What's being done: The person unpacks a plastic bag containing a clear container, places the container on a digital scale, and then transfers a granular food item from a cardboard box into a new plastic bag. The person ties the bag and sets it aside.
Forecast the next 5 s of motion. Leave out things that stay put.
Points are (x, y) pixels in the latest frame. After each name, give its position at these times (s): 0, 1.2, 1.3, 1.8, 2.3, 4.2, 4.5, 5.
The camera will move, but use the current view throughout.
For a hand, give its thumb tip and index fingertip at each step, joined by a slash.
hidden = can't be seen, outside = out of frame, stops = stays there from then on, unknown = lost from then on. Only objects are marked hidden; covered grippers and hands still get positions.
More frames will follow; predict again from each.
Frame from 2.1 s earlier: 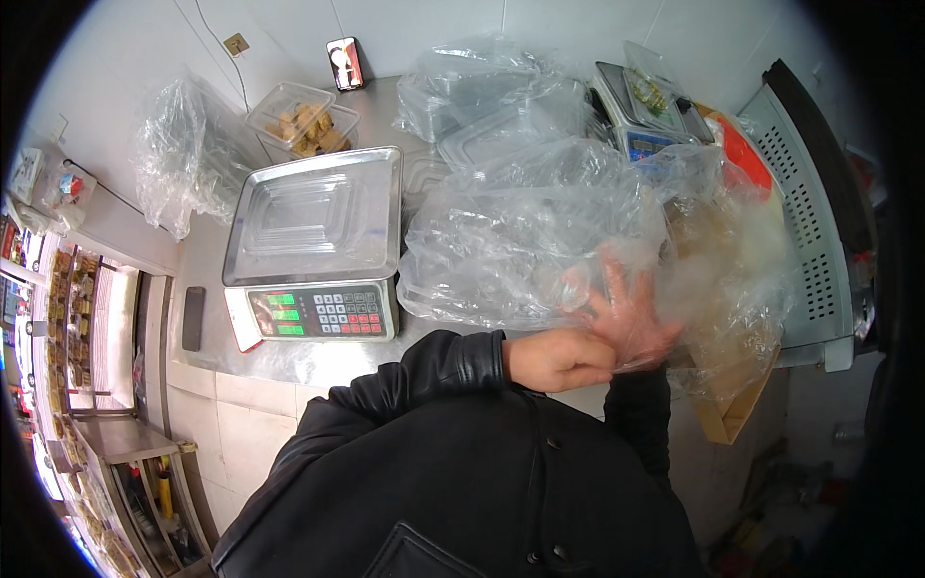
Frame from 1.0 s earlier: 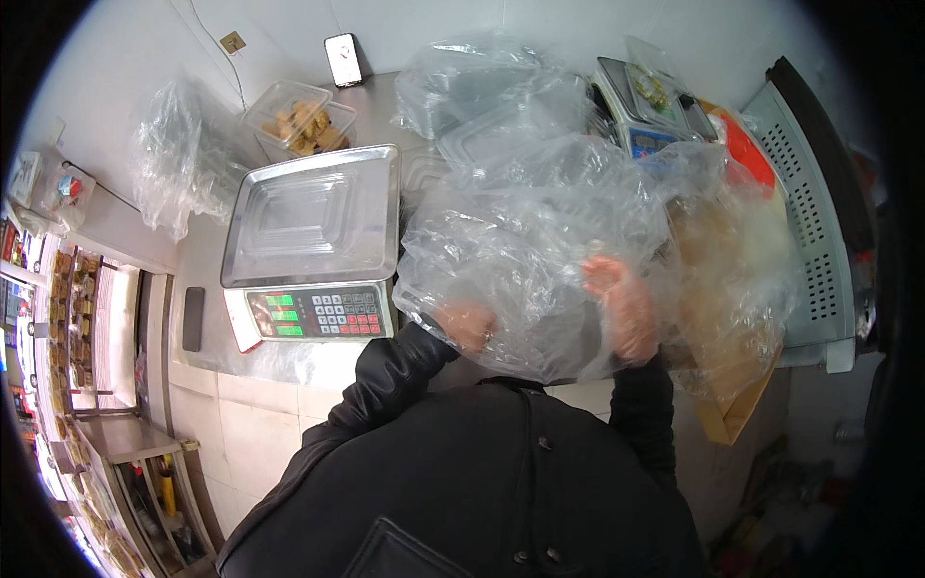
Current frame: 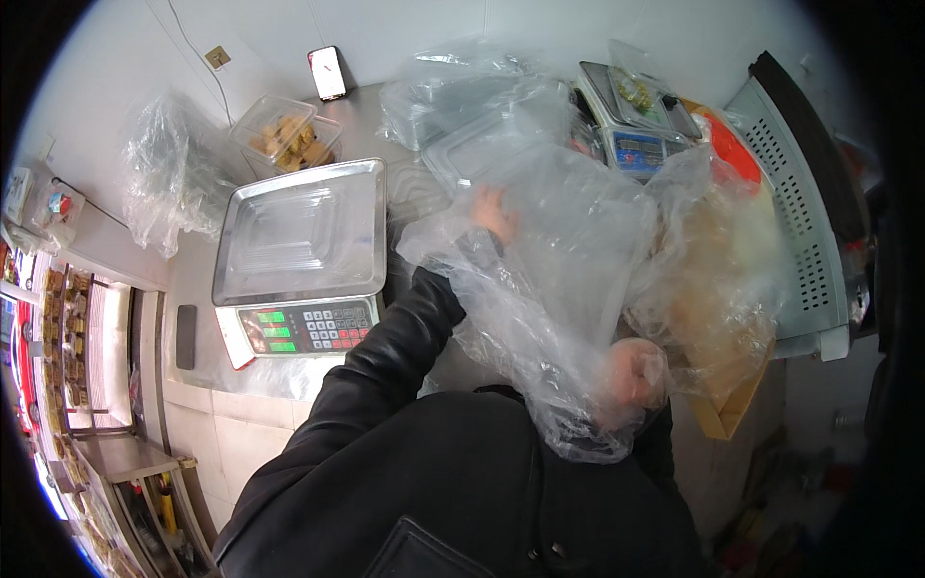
large clear plastic bag of containers: (542, 282) (543, 261) (533, 254) (514, 269) (521, 298) (516, 291) (516, 291) (551, 294)
left hand: (512, 210)/(506, 184) (540, 201)/(528, 188) (527, 215)/(513, 197) (474, 267)/(481, 239) (489, 295)/(488, 253) (491, 284)/(486, 267) (497, 292)/(488, 274) (472, 296)/(475, 273)
right hand: (633, 370)/(634, 386) (579, 314)/(584, 300) (588, 298)/(597, 278) (594, 246)/(599, 242) (599, 230)/(605, 206) (583, 254)/(584, 262) (588, 254)/(587, 259) (649, 236)/(644, 239)

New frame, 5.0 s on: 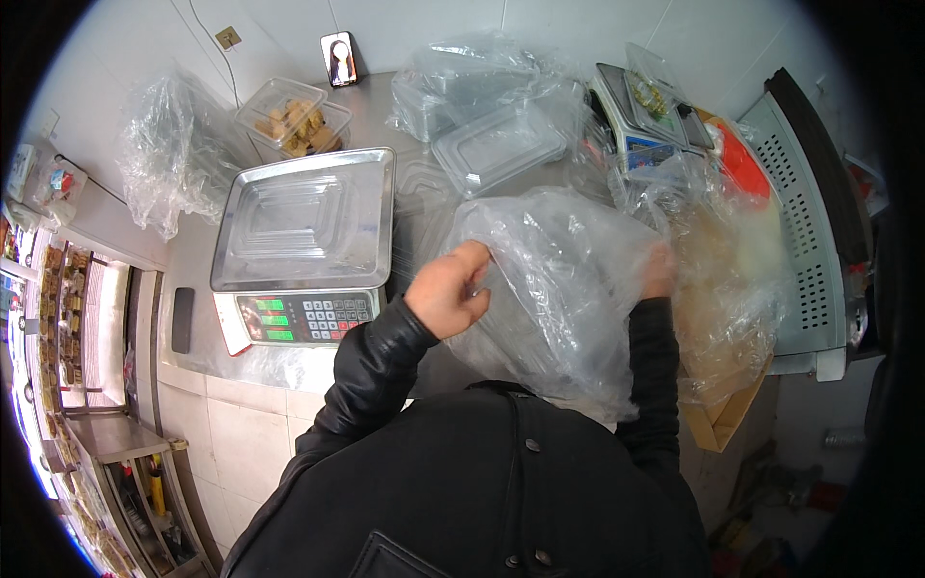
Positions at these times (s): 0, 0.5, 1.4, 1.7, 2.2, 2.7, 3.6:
large clear plastic bag of containers: (556, 296) (532, 254) (538, 281) (534, 280) (532, 284) (548, 279) (526, 276)
clear plastic container: (542, 282) (311, 201) (503, 131) (497, 128) (464, 166) stops
left hand: (478, 295)/(483, 271) (212, 231)/(193, 237) (477, 148)/(445, 142) (473, 156)/(438, 131) (484, 249)/(510, 226) (529, 275)/(525, 261) (439, 214)/(496, 217)
right hand: (656, 243)/(651, 246) (660, 245)/(655, 245) (629, 258)/(625, 266) (633, 256)/(629, 264) (641, 246)/(642, 246) (622, 263)/(621, 233) (547, 286)/(546, 262)

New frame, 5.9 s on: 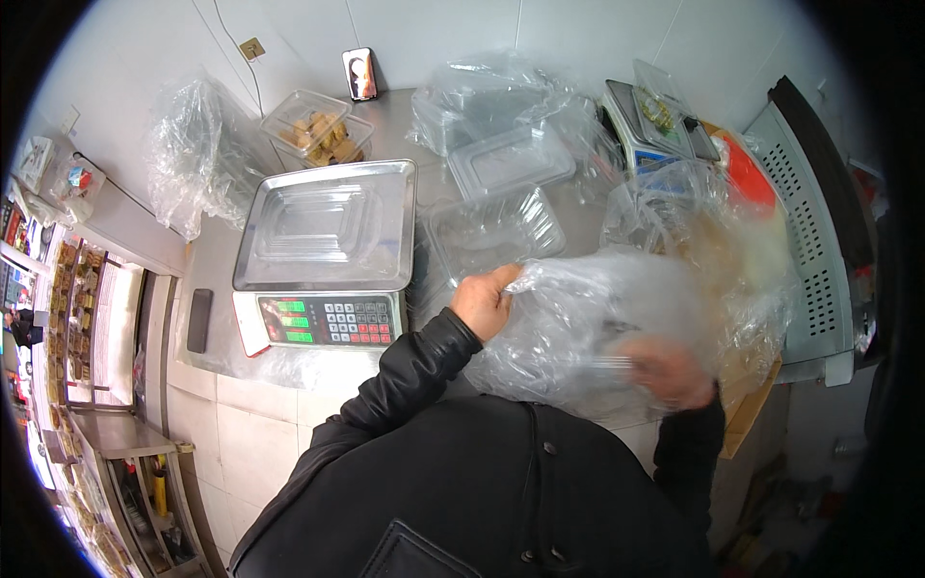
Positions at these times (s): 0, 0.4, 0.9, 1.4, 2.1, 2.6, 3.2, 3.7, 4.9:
large clear plastic bag of containers: (585, 325) (591, 347) (528, 332) stops
clear plastic container: (496, 234) (496, 234) (495, 234) (517, 234) (490, 128) (429, 124) (441, 152) (417, 158) (417, 158)
clear plastic container: (636, 318) (730, 206) (519, 214) (519, 226) (497, 131) (555, 155) (547, 165) (526, 152) (516, 163)
digital scale with steel tray: (327, 254) (327, 254) (327, 254) (327, 254) (327, 254) (327, 254) (327, 254) (327, 254) (331, 274)
left hand: (504, 296)/(522, 272) (503, 344)/(501, 333) (456, 278)/(449, 276) (469, 272)/(456, 247) (413, 98)/(414, 99) (366, 95)/(372, 85) (400, 117)/(392, 104) (426, 233)/(422, 213) (250, 303)/(256, 300)
right hand: (624, 351)/(617, 335) (762, 272)/(764, 255) (587, 208)/(581, 207) (585, 245)/(578, 226) (544, 185)/(537, 186) (596, 207)/(588, 206) (585, 211)/(580, 211) (559, 182)/(553, 188) (404, 321)/(398, 318)

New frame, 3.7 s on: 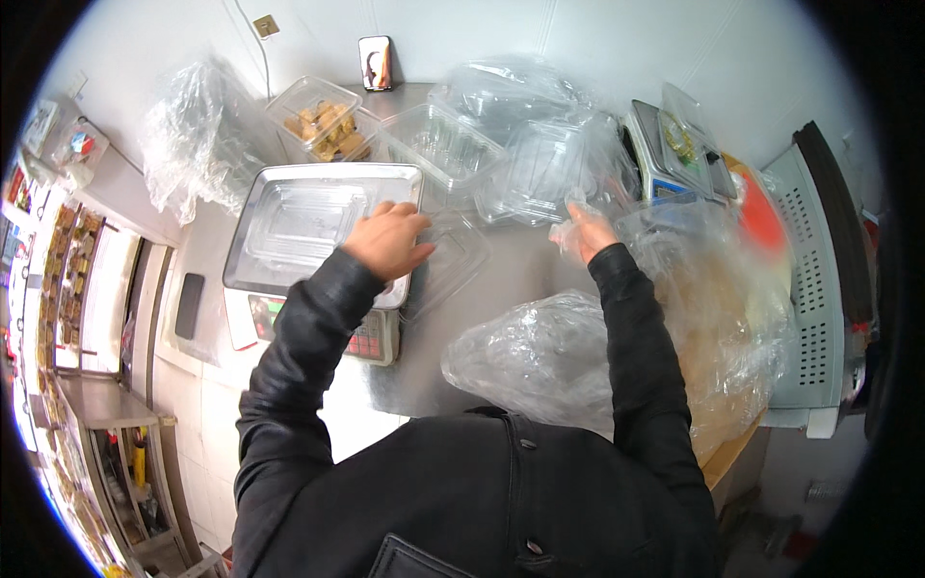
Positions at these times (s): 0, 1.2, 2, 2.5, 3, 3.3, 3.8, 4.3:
shallow clear plastic container: (447, 260) (447, 260) (502, 269) (487, 277) (474, 267) (477, 264) (501, 258) (509, 258)
digital scale with steel tray: (321, 260) (325, 273) (306, 282) stops
left hand: (428, 249)/(425, 226) (241, 294)/(247, 289) (355, 351)/(362, 341) (426, 313)/(416, 292) (421, 307)/(414, 291) (430, 293)/(413, 278) (469, 285)/(465, 274) (455, 272)/(453, 264)
right hand: (572, 204)/(565, 208) (396, 330)/(389, 325) (466, 299)/(454, 284) (541, 307)/(541, 296) (534, 256)/(546, 246) (536, 269)/(553, 248) (552, 253)/(555, 246) (563, 250)/(566, 242)

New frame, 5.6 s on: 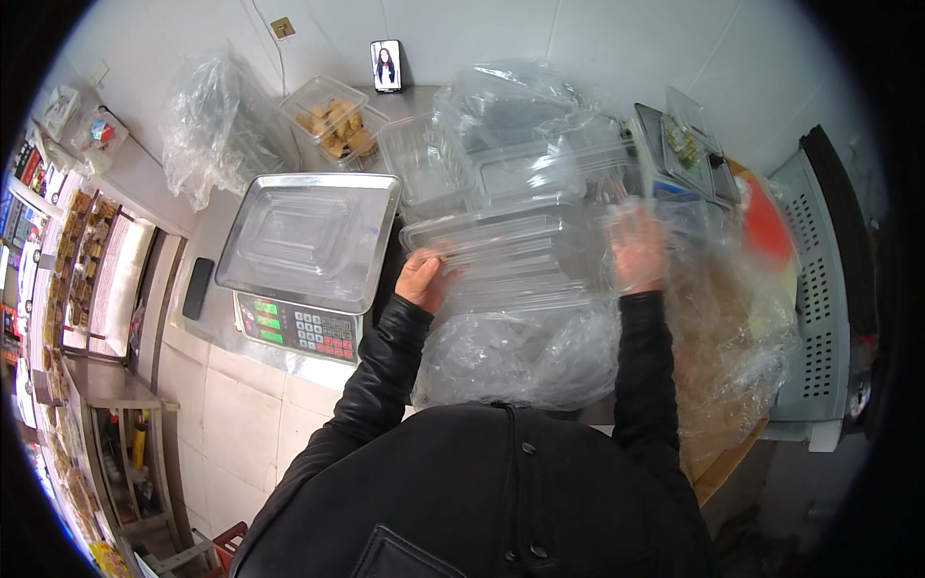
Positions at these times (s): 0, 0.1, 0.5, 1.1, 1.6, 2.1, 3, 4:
large clear plastic bag of containers: (516, 351) (516, 351) (516, 351) (516, 351) (516, 351) (516, 351) (548, 275) (524, 258)
shallow clear plastic container: (513, 246) (511, 240) (516, 251) (508, 252) (468, 148) (468, 151) (455, 142) (455, 142)
clear plastic bag with brown food: (726, 325) (726, 325) (726, 325) (726, 325) (726, 325) (726, 325) (709, 339) (717, 334)
left hand: (432, 259)/(438, 256) (440, 254)/(441, 250) (456, 259)/(441, 244) (461, 267)/(438, 228) (450, 283)/(438, 260) (449, 292)/(446, 276) (475, 272)/(476, 231) (619, 360)/(660, 348)
right hand: (660, 225)/(645, 207) (618, 233)/(603, 219) (582, 260)/(590, 227) (563, 263)/(567, 243) (491, 128)/(512, 119) (507, 139)/(542, 110) (659, 327)/(685, 311) (667, 382)/(657, 359)

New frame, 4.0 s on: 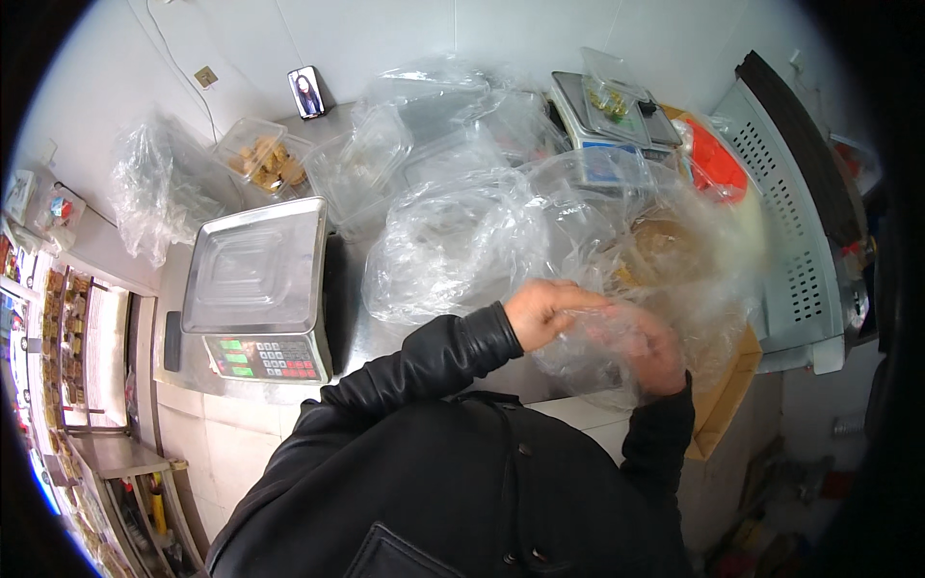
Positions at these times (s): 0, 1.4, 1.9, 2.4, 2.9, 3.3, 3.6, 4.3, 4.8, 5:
large clear plastic bag of containers: (455, 249) (455, 249) (455, 249) (455, 249) (455, 249) (455, 249) (455, 249) (455, 249) (459, 247) (476, 257)
clear plastic bag with brown food: (650, 275) (635, 284) (740, 312) (669, 345) (650, 363) (646, 299) (650, 321) (629, 323) (602, 280) (522, 289)
left hand: (565, 325)/(605, 304) (610, 316)/(641, 305) (616, 227)/(607, 148) (670, 338)/(701, 270) (653, 343)/(682, 304) (628, 245)/(646, 236) (649, 333)/(667, 288) (636, 300)/(642, 251) (435, 248)/(406, 229) (443, 268)/(430, 251)
right hand: (623, 338)/(609, 317) (640, 330)/(641, 295) (741, 340)/(745, 325) (724, 330)/(725, 318) (706, 294)/(709, 280) (639, 400)/(667, 346) (658, 345)/(687, 291) (624, 334)/(635, 284) (611, 325)/(595, 308) (541, 291)/(532, 298)

